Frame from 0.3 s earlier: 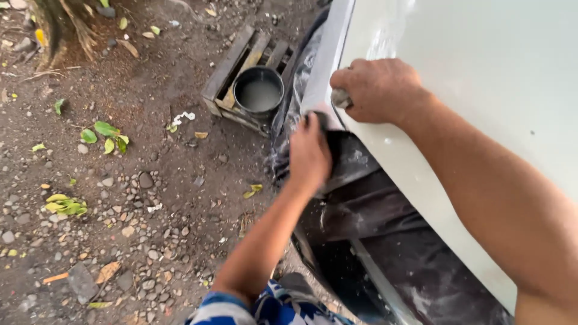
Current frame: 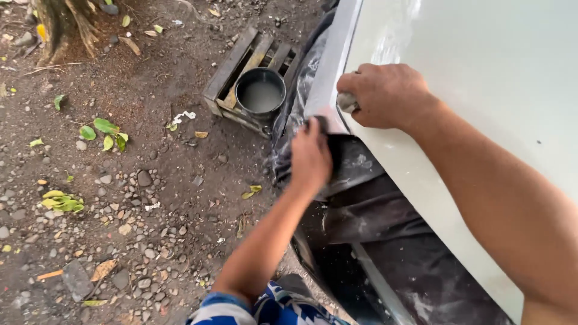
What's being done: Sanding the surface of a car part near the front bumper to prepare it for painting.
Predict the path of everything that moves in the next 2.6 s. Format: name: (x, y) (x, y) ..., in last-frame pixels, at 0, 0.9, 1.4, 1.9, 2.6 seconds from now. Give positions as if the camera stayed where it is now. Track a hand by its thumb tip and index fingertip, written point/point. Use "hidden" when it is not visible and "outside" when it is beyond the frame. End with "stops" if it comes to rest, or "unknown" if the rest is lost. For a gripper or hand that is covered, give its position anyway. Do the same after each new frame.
dark sanding pad: (318, 125) (313, 126) (289, 117) (300, 125) (292, 116)
left hand: (322, 138)/(314, 119) (310, 137)/(303, 116) (304, 131)/(297, 114) stops

